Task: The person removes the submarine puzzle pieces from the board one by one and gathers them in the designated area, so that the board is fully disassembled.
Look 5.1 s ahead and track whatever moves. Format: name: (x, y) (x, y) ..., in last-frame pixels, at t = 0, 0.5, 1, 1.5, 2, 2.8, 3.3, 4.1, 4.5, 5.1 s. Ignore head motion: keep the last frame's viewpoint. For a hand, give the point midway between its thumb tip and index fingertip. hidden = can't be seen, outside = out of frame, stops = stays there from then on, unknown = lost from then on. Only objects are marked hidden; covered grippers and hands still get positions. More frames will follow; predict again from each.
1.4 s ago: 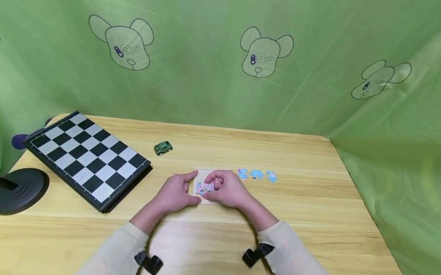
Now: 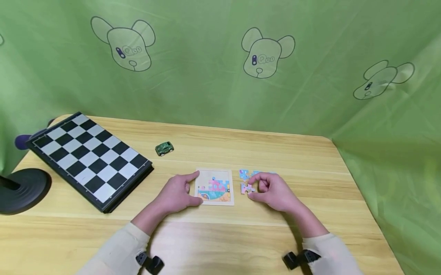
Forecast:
pink four-sided interlocking puzzle piece: (214, 186) (214, 186) (214, 186) (214, 186) (214, 186) (215, 186) (214, 185) (213, 188) (223, 185) (245, 183)
right hand: (259, 190) (259, 190) (259, 189) (252, 187) (229, 187) (224, 187) (224, 187) (223, 189) (232, 187) (255, 186)

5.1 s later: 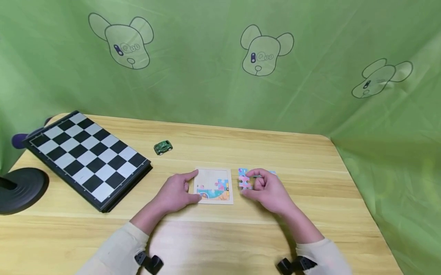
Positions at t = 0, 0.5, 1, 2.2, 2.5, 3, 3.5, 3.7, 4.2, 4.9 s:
pink four-sided interlocking puzzle piece: (245, 182) (257, 186) (260, 187) stops
right hand: (254, 184) (267, 187) (270, 191) (259, 188) (243, 188) (230, 187) (231, 189) (232, 189) stops

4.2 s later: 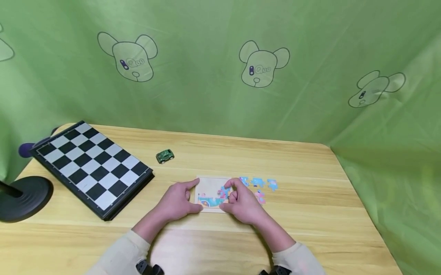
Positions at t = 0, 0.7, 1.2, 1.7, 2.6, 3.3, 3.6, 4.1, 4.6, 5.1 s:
blue and pink puzzle edge piece: (225, 192) (221, 195) (220, 197) (237, 197) (272, 196) stops
right hand: (232, 196) (235, 195) (233, 197) (250, 198) (285, 197) (287, 199) (285, 197) (259, 195) (230, 193) (219, 198)

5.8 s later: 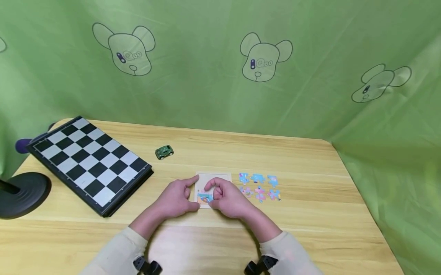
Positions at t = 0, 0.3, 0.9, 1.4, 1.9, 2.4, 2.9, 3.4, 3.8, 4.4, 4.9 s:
orange and teal striped corner puzzle piece: (204, 197) (202, 196) (202, 195) (206, 194) (230, 201) (246, 212) stops
right hand: (218, 196) (217, 196) (215, 197) (220, 195) (244, 203) (259, 213) (259, 213) (259, 214) (250, 205) (231, 197) (228, 198)

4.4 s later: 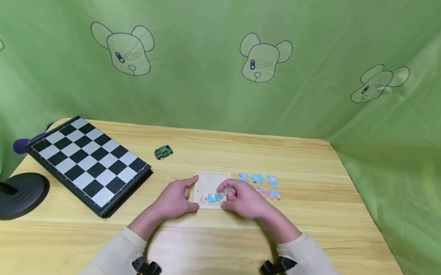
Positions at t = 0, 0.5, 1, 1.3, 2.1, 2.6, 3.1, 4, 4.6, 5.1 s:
teal puzzle edge piece: (214, 199) (214, 199) (214, 199) (214, 199) (215, 200) (213, 200) (213, 201) (242, 205) (263, 211) (263, 215)
right hand: (230, 197) (228, 198) (228, 199) (229, 199) (228, 199) (227, 201) (227, 203) (255, 206) (275, 212) (276, 216)

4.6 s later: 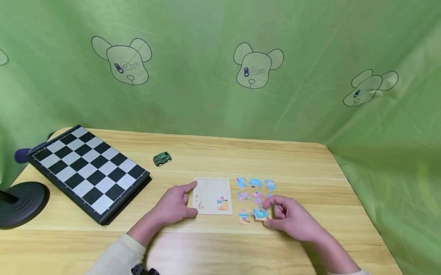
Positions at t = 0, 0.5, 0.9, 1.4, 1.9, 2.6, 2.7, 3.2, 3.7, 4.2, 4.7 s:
mostly orange corner puzzle piece: (223, 205) (223, 205) (223, 205) (223, 205) (223, 204) (220, 200) (220, 200) (231, 202) (259, 207) (276, 214) (277, 219)
right hand: (273, 215) (274, 219) (274, 219) (265, 211) (238, 204) (233, 201) (233, 201) (244, 203) (270, 208) (287, 214) (288, 219)

